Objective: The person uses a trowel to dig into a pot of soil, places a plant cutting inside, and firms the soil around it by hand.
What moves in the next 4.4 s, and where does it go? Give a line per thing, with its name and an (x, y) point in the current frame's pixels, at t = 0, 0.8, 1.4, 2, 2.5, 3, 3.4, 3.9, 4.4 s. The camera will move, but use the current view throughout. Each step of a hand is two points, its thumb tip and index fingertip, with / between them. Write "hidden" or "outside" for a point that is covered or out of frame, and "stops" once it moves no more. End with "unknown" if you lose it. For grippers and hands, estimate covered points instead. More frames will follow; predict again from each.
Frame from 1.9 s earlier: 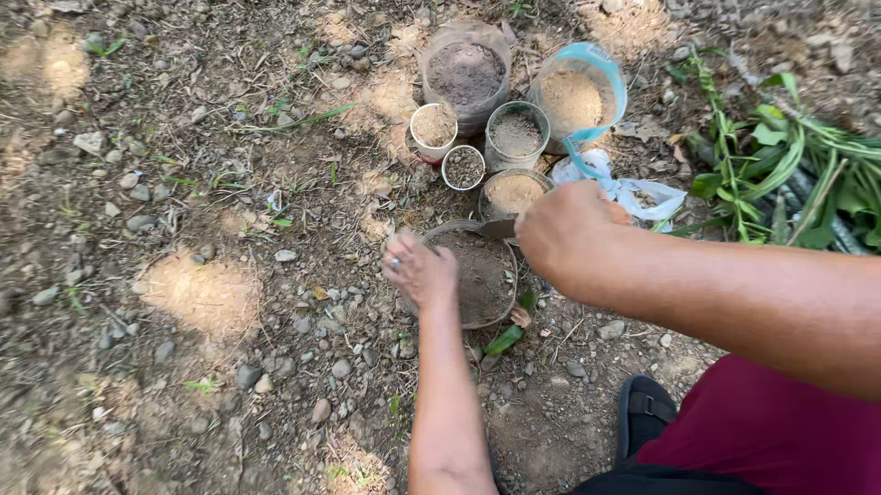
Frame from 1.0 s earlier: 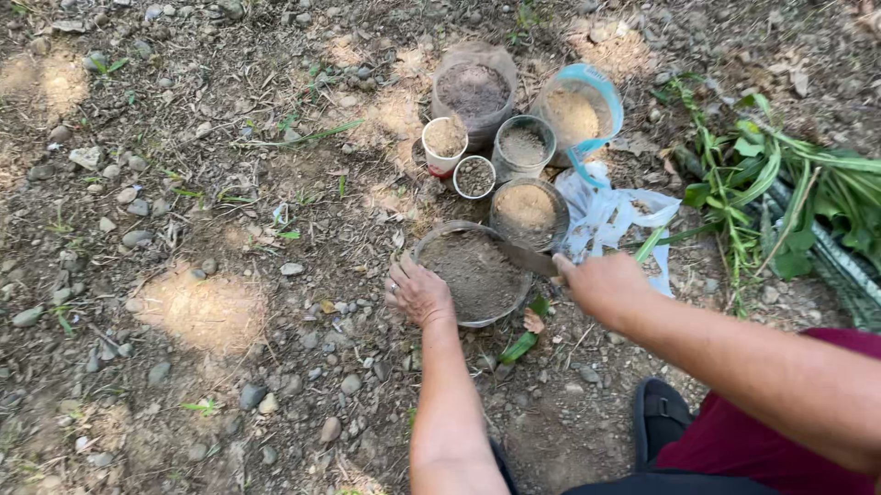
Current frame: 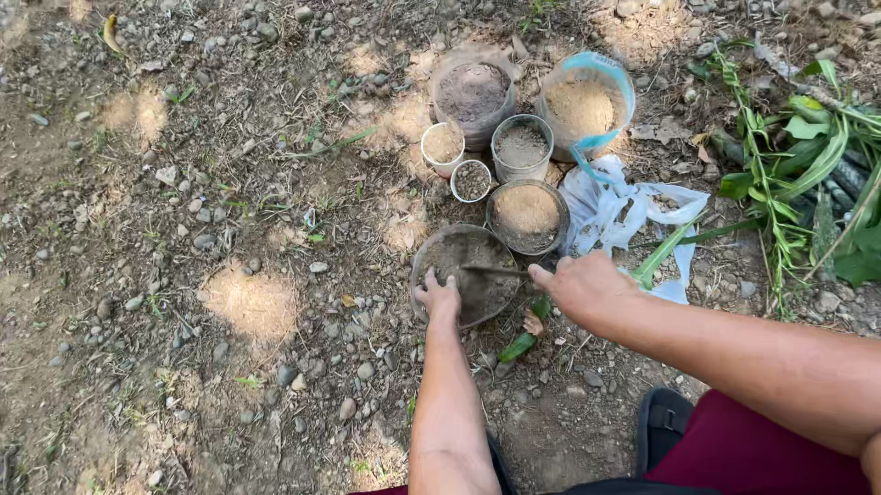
knife-like trowel with wrapped black handle: (523, 274) (535, 239) (525, 243) (522, 240) (537, 241) (547, 279) (541, 273) (520, 261) (544, 298)
left hand: (451, 279)/(428, 270) (456, 265)/(447, 257) (496, 266)/(496, 258) (466, 295)/(467, 288) (456, 268)/(454, 253) (460, 266)/(445, 252) (469, 282)/(454, 260) (453, 264)/(444, 256) (448, 266)/(439, 254)
right hand: (562, 283)/(530, 267) (568, 249)/(556, 236) (557, 255)/(549, 243) (559, 252)/(550, 238) (558, 241)/(546, 235) (553, 286)/(551, 264) (550, 293)/(544, 260) (550, 276)/(534, 252) (550, 302)/(556, 305)

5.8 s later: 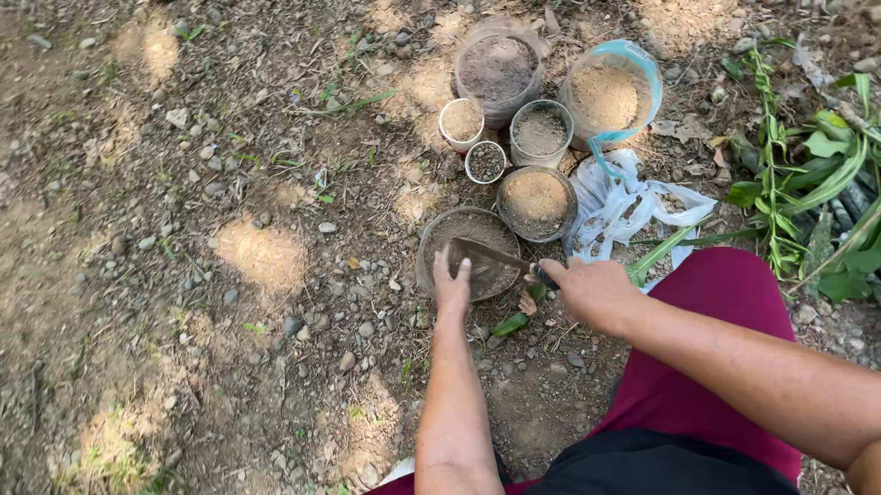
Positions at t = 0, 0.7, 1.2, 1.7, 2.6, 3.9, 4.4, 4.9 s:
clear plastic pot of dark soil: (469, 254) (457, 246) (442, 230) (465, 244) (473, 229) (468, 236) (465, 229) (463, 226)
knife-like trowel with wrapped black handle: (523, 265) (534, 243) (523, 261) (496, 234) (529, 223) (510, 241) (479, 242) (489, 240)
left hand: (469, 260)/(445, 241) (448, 288)/(416, 261) (462, 285)/(419, 268) (442, 278)/(416, 255) (447, 276)/(430, 257) (446, 284)/(420, 256) (442, 269)/(413, 248) (445, 268)/(414, 248)
right hand: (565, 295)/(546, 260) (570, 266)/(552, 237) (548, 282)/(534, 250) (519, 251)/(502, 220) (554, 252)/(544, 218) (566, 246)/(522, 235) (544, 252)/(490, 236) (526, 256)/(498, 231)

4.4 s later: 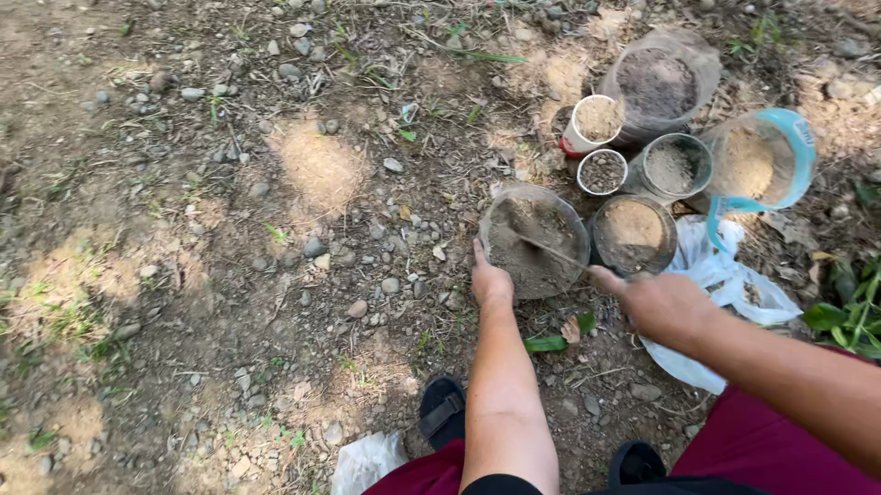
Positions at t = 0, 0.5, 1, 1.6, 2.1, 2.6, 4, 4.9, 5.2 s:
clear plastic pot of dark soil: (534, 243) (535, 240) (542, 248) (536, 249) (524, 247) (529, 241) (490, 266) (500, 270) (501, 268)
knife-like trowel with wrapped black handle: (578, 264) (578, 266) (574, 277) (566, 283) (552, 286) (558, 279) (515, 331) (489, 330) (493, 294)
left hand: (493, 272)/(473, 240) (499, 273)/(474, 240) (501, 274)/(480, 241) (491, 250)/(485, 245) (474, 222)/(493, 201) (466, 230)/(491, 197) (467, 258)/(469, 236) (454, 264)/(477, 220) (452, 253)/(465, 202)
right hand: (648, 303)/(592, 264) (613, 298)/(590, 261) (613, 309)/(576, 266) (595, 333)/(581, 289) (575, 328)/(562, 288) (585, 318)/(571, 283) (542, 371)/(537, 352) (467, 353)/(494, 321) (473, 286)/(488, 277)

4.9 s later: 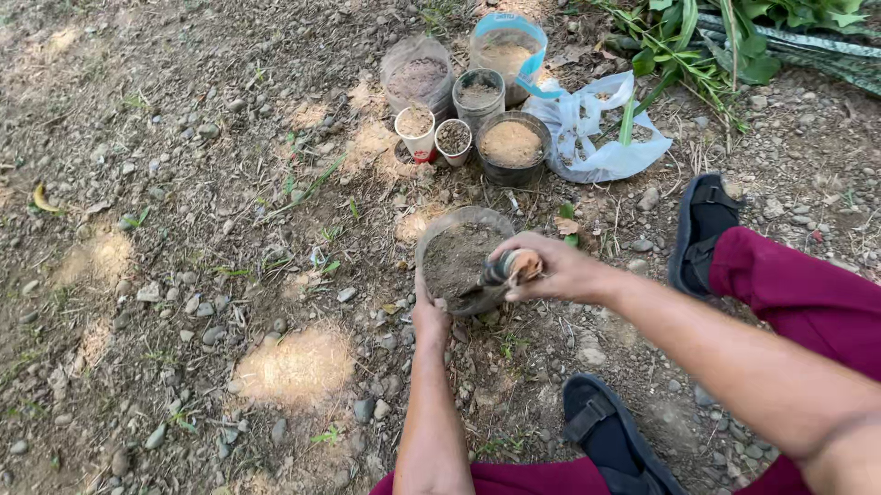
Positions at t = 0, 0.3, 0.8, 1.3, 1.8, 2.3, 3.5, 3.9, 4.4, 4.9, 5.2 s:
clear plastic pot of dark soil: (464, 260) (463, 259) (463, 259) (463, 259) (463, 259) (463, 259) (479, 270) (466, 260) (471, 252) (473, 247) (473, 243)
knife-like trowel with wrapped black handle: (498, 274) (471, 254) (542, 210) (515, 228) (496, 226) (537, 230) (569, 246) (550, 249) (514, 262) (508, 243) (520, 227)
left hand: (440, 304)/(417, 262) (430, 300)/(396, 261) (493, 282)/(446, 244) (477, 264)/(463, 239) (452, 256)/(439, 236) (478, 268)/(437, 245) (452, 312)/(429, 285) (466, 307)/(433, 289) (431, 286)/(426, 264) (430, 280)/(431, 270) (449, 287)/(428, 261)
right hand: (508, 302)/(494, 268) (454, 263)/(455, 252) (537, 199)/(547, 199) (498, 218)/(509, 216) (484, 223)/(494, 199) (536, 226)/(545, 222) (584, 221)/(586, 224) (560, 228)/(564, 223) (501, 277)/(494, 259) (496, 257)/(496, 238) (516, 220)/(524, 195)

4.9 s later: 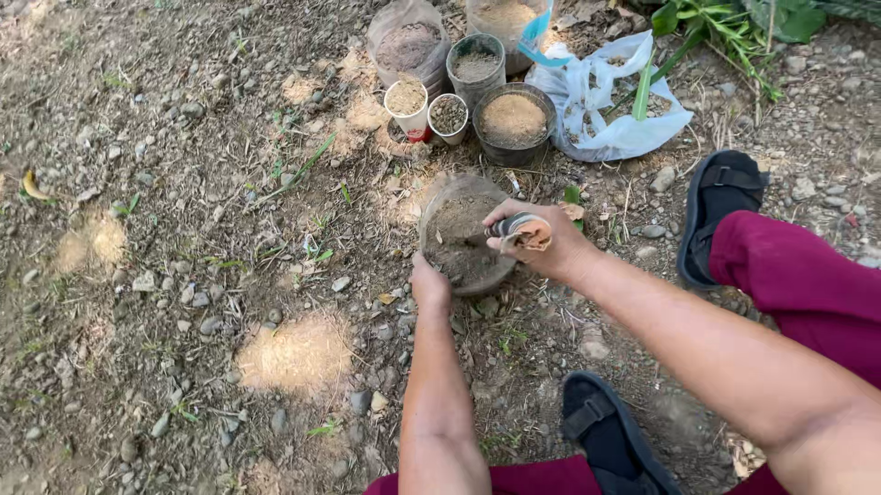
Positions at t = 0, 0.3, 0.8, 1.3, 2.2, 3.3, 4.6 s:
clear plastic pot of dark soil: (468, 235) (466, 233) (466, 233) (480, 236) (473, 252) stops
knife-like trowel with wrapped black handle: (504, 232) (517, 214) (527, 223) (533, 196) (518, 197) (486, 219) (475, 220)
left hand: (428, 268)/(428, 257) (447, 275)/(424, 248) (464, 263)/(432, 239) (457, 264)/(434, 248) (479, 253)/(477, 244) (504, 274)/(477, 237) (472, 222)/(476, 214)
right hand: (490, 249)/(490, 227) (512, 207)/(521, 178) (562, 217)/(557, 205) (564, 194)/(563, 193) (547, 212)/(543, 198) (467, 232)/(466, 196) (457, 241)/(455, 199)

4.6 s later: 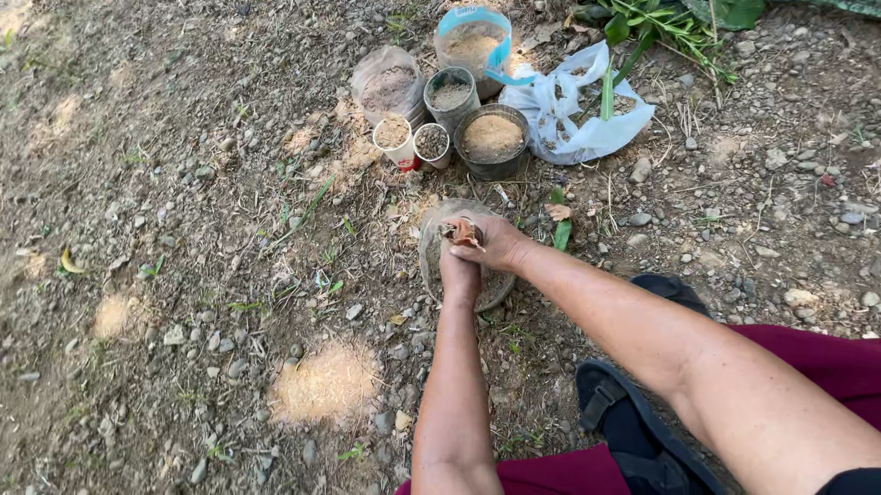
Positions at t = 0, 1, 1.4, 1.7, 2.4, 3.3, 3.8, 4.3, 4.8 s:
knife-like trowel with wrapped black handle: (463, 234) (477, 204) (496, 220) (525, 235) (461, 200) (459, 219) (438, 235) (453, 213) (414, 251)
left hand: (465, 237)/(468, 230) (488, 309)/(447, 279) (492, 310)/(459, 278) (483, 291)/(466, 268) (481, 260)/(460, 226) (405, 388)/(407, 369) outside outside (397, 458)/(377, 454)
right hand: (448, 254)/(443, 217) (451, 195)/(464, 196) (489, 196)/(494, 198) (547, 192)/(551, 194) (463, 198)/(468, 183) (454, 242)/(471, 235) (428, 260)/(425, 237) (443, 213)/(445, 191) (415, 265)/(417, 257)

